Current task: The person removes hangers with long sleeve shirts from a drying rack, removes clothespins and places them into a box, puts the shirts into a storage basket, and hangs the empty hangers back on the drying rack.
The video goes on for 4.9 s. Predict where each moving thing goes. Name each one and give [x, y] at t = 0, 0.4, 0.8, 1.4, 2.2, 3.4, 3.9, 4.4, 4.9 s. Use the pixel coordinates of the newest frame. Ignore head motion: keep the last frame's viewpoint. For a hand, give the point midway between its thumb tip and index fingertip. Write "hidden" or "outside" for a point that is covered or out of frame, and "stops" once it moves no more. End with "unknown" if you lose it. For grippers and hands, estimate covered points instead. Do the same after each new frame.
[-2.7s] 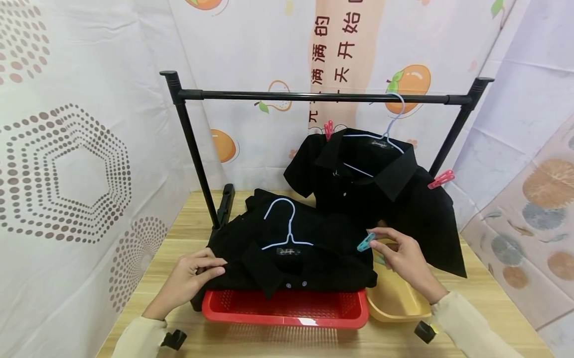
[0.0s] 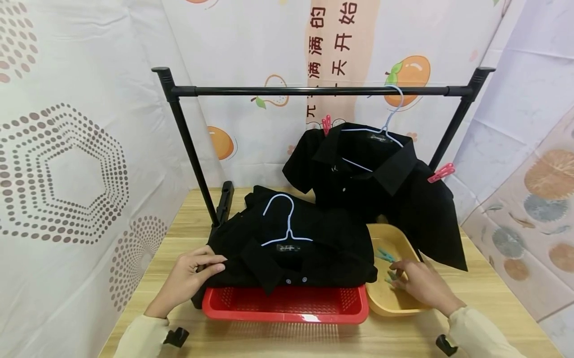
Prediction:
light blue wire hanger: [290, 237] [290, 237] [290, 237] [273, 234] [266, 229] [253, 223] [263, 224] [265, 225] [264, 232]
black collared shirt: [291, 248] [292, 247] [291, 248] [292, 243] [296, 238] [286, 235] [289, 237] [290, 237] [289, 244]
left hand: [220, 269] [220, 268] [217, 268] [229, 258] [248, 240] [226, 231] [232, 230] [235, 232] [237, 237]
right hand: [392, 279] [382, 258] [367, 269] [360, 256] [350, 250] [348, 245] [333, 265] [334, 265] [343, 241]

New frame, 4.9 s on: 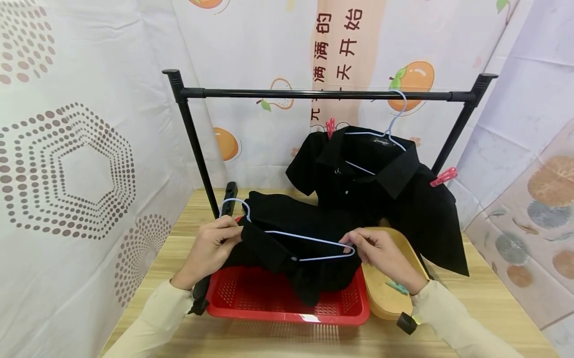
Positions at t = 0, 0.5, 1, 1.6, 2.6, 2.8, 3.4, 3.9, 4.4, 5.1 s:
light blue wire hanger: [267, 233] [270, 235] [279, 235] [296, 229] [322, 226] [326, 227] [339, 218] [344, 212] [349, 207] [365, 194]
left hand: [240, 236] [243, 236] [240, 243] [235, 247] [232, 252] [232, 253] [234, 259] [236, 264] [215, 259] [216, 268]
right hand: [345, 243] [334, 256] [348, 252] [372, 247] [397, 246] [401, 244] [412, 244] [414, 243] [421, 241] [437, 234]

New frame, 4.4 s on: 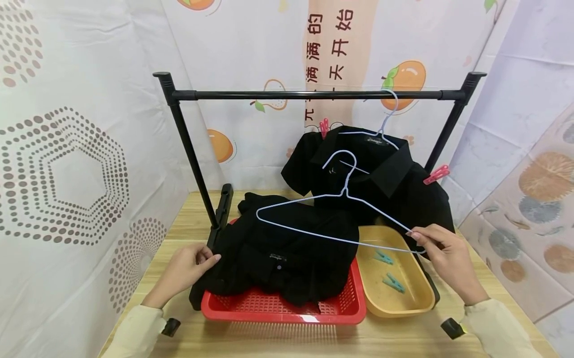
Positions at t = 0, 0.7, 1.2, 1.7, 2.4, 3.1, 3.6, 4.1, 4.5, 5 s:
light blue wire hanger: [343, 207] [359, 193] [403, 166] [444, 154] [492, 155] [482, 150] [476, 147] [444, 138] [420, 143] [418, 146]
right hand: [415, 239] [431, 231] [481, 215] [516, 210] [557, 217] unknown

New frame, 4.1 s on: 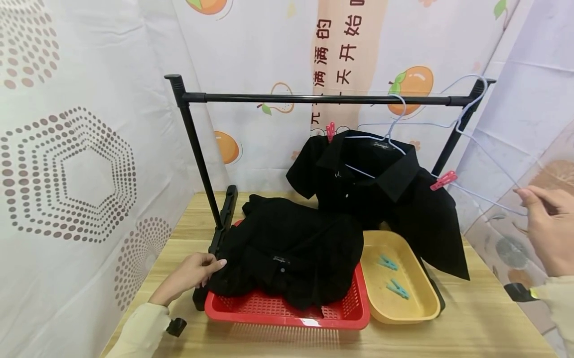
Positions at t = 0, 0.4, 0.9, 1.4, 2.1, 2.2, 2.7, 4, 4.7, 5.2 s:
light blue wire hanger: [452, 144] [427, 148] stops
left hand: [214, 271] [214, 271] [215, 271] [214, 271] [218, 260] [216, 255] [223, 244] [247, 255] [237, 223] [233, 210]
right hand: [525, 189] [506, 189] [501, 193] [504, 196] [435, 225] [405, 232] [358, 248] [322, 276] [325, 224] [325, 210]

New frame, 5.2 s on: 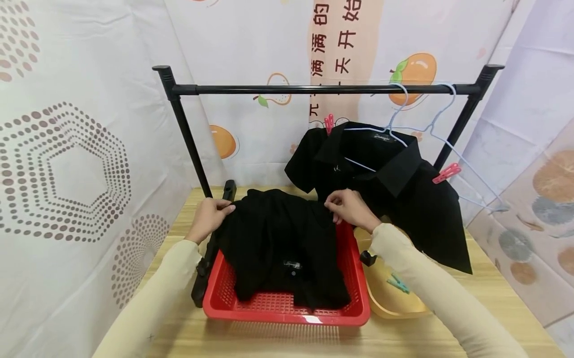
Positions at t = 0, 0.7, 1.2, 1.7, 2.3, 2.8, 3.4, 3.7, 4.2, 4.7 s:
left hand: [230, 206] [245, 233] [242, 256] [235, 221] [239, 220] [234, 212] [229, 246] [243, 275] [250, 225] [253, 220]
right hand: [324, 206] [321, 239] [330, 270] [331, 226] [325, 221] [327, 213] [333, 236] [326, 288] [314, 229] [302, 219]

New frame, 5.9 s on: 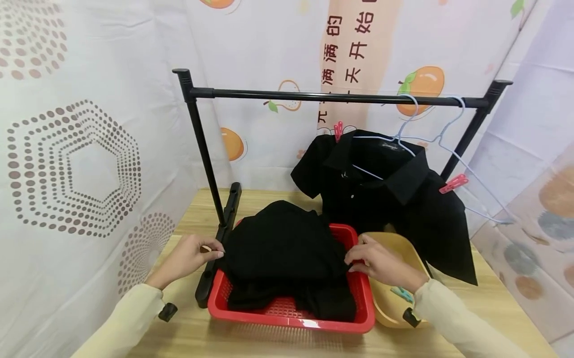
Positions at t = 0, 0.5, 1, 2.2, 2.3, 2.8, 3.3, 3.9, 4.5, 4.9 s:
black collared shirt: [286, 260] [286, 258] [285, 257] [290, 263] [290, 263] [292, 264] [292, 265] [291, 265] [289, 274] [291, 279]
left hand: [218, 256] [230, 238] [246, 235] [232, 242] [232, 243] [249, 249] [260, 249] [265, 240] [231, 263] [238, 278]
right hand: [347, 269] [338, 246] [317, 226] [341, 297] [339, 301] [333, 293] [332, 251] [321, 241] [351, 274] [349, 284]

